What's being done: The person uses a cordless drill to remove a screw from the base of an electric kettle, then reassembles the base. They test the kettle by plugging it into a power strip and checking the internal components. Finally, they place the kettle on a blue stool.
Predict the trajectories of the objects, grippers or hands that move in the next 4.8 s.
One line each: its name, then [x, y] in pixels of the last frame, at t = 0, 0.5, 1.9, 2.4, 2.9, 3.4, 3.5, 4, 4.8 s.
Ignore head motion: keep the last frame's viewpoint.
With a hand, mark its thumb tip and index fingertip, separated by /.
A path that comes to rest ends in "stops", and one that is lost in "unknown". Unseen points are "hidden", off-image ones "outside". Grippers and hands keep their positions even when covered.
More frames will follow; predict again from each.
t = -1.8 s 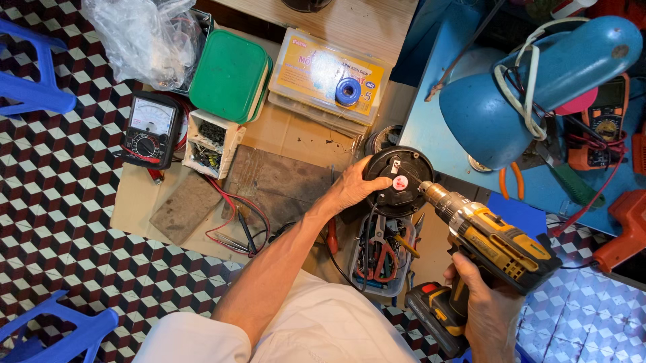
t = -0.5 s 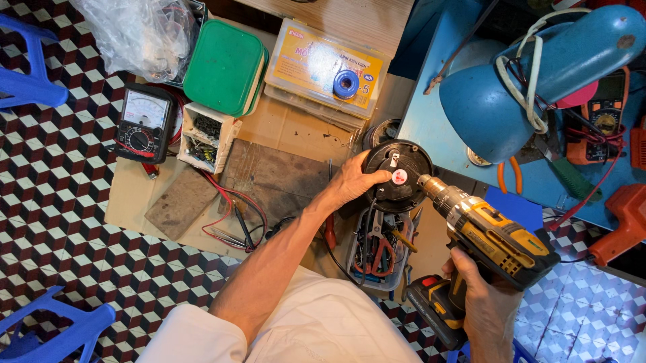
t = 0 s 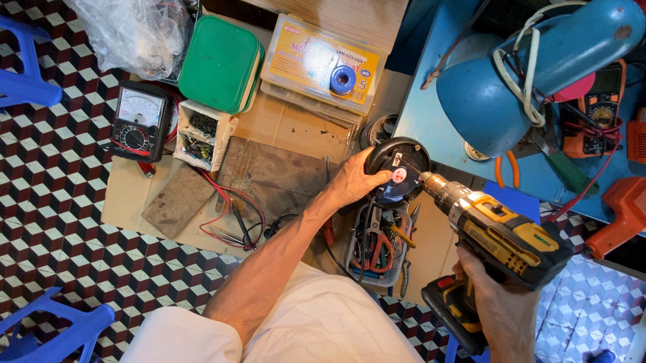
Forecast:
yellow and black cordless drill: [500, 235] [512, 237] [503, 222] [499, 220] [497, 217] [483, 227] [499, 240] [502, 237] [494, 225]
round black kettle base with cord: [398, 172] [399, 175] [399, 175] [398, 175] [398, 174] [396, 176] [396, 175] [377, 154] [378, 153]
left hand: [390, 174]/[390, 156] [392, 177]/[392, 158] [392, 178]/[393, 162] [392, 175]/[392, 160] [390, 177]/[395, 159] [391, 177]/[395, 160] [387, 177]/[390, 158] [365, 159]/[361, 150] [368, 159]/[363, 151]
right hand: [462, 249]/[470, 238] [467, 248]/[475, 232] [467, 235]/[475, 226] [461, 237]/[473, 221] [462, 234]/[473, 218] [460, 249]/[473, 225] [469, 259]/[484, 232] [460, 251]/[466, 240] [452, 239]/[459, 224]

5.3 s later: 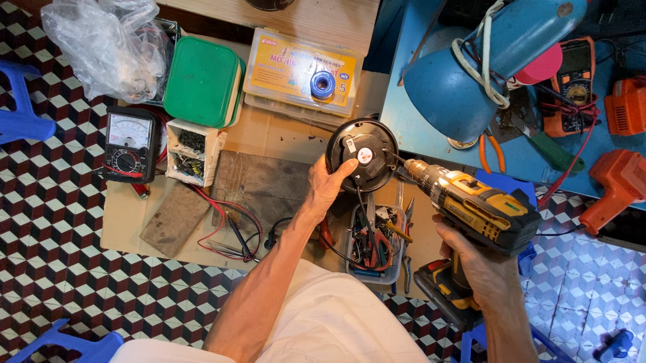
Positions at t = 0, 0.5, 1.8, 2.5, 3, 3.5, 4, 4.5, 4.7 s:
yellow and black cordless drill: [475, 209] [481, 189] [475, 187] [453, 213] [458, 251] [451, 242] [449, 236] [441, 238] [443, 239]
left hand: [355, 163]/[348, 156] [355, 162]/[349, 153] [357, 157]/[349, 142] [358, 154]/[355, 133] [348, 149]/[341, 140] [347, 150]/[341, 145] [347, 150]/[342, 146] [347, 160]/[342, 149] [351, 167]/[343, 146]
right hand: [442, 227]/[447, 211] [447, 213]/[454, 202] [445, 211]/[453, 211] [439, 235]/[451, 183] [426, 273]/[438, 249] [416, 260]/[427, 240] [414, 257]/[423, 240] stops

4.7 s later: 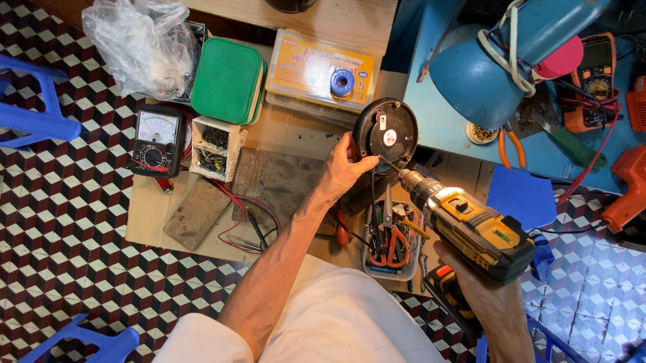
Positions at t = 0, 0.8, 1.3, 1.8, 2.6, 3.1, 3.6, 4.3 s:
yellow and black cordless drill: [470, 229] [473, 228] [473, 226] [462, 230] [437, 237] [421, 246] [413, 259] [508, 263]
round black kettle base with cord: [386, 136] [385, 134] [385, 137] [383, 146] [376, 166] [371, 177] [368, 188] [334, 194]
left hand: [375, 160]/[366, 139] [372, 159]/[369, 147] [367, 165]/[365, 153] [363, 169]/[365, 154] [355, 180]/[358, 169] [352, 183]/[361, 169] [347, 189]/[354, 178] [314, 208]/[315, 199]
right hand: [439, 250]/[447, 234] [434, 245]/[439, 235] [433, 242]/[436, 236] [427, 247]/[429, 235] [416, 256]/[420, 235] [414, 268]/[421, 213] [403, 275]/[410, 218] [488, 257]/[488, 250]

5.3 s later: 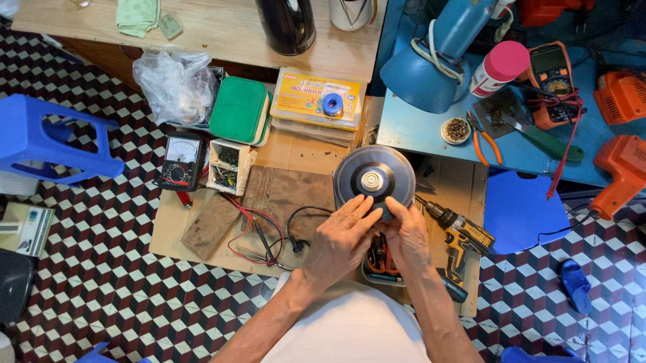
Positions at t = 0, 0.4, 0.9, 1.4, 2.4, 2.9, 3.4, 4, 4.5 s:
round black kettle base with cord: [374, 183] [351, 188] [346, 188] [349, 192] [350, 191] [344, 189] [341, 187] [338, 182] [218, 140]
left hand: [369, 228]/[374, 204] [342, 187]/[353, 180] [342, 189]/[349, 182] [342, 195]/[349, 194] [338, 185]/[347, 187] [342, 185]/[344, 183] [342, 188]/[345, 177] [349, 186]/[354, 174] [190, 144]/[197, 137]
right hand: [390, 197]/[383, 186] [386, 204]/[381, 189] [375, 197]/[376, 183] [379, 197]/[376, 185] [384, 202]/[393, 183] [355, 199]/[366, 183] [357, 196]/[366, 182] [353, 205]/[365, 190] [356, 211]/[351, 206]

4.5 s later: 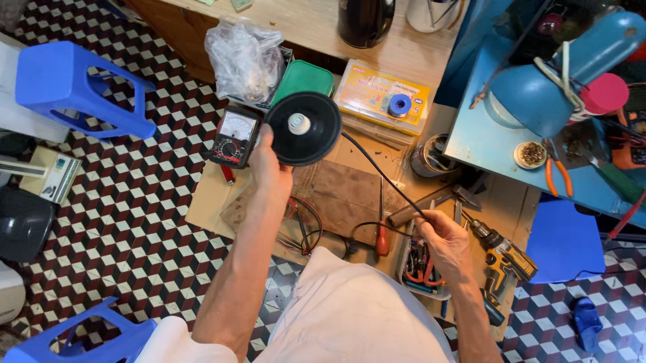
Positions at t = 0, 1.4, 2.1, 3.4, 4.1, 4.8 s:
round black kettle base with cord: [302, 128] [328, 178] [310, 186] stops
left hand: [265, 127]/[268, 121] [315, 184]/[308, 181] [372, 259]/[377, 253] [290, 236]/[294, 232] [283, 229]/[293, 230] [190, 14]/[182, 6]
right hand: [419, 222]/[412, 216] [431, 232]/[424, 231] [414, 213]/[404, 214] [285, 217]/[282, 216] [317, 239]/[310, 235] [325, 193]/[328, 192]

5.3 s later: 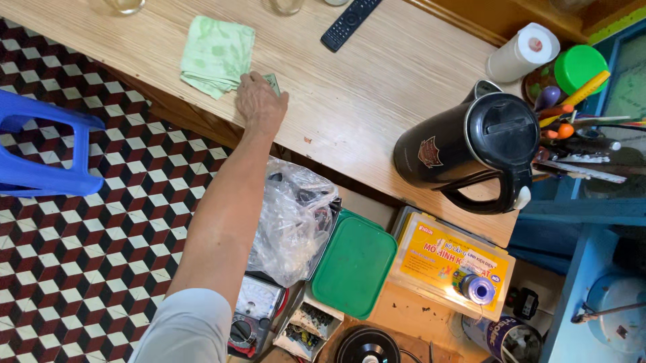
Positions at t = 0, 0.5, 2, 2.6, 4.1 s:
black electric kettle: [469, 149] [469, 149] [469, 149] [469, 149] outside
small pale green box: [270, 85] [283, 129] outside [339, 297] outside
left hand: [287, 96]/[254, 75] [302, 148]/[275, 120] unknown

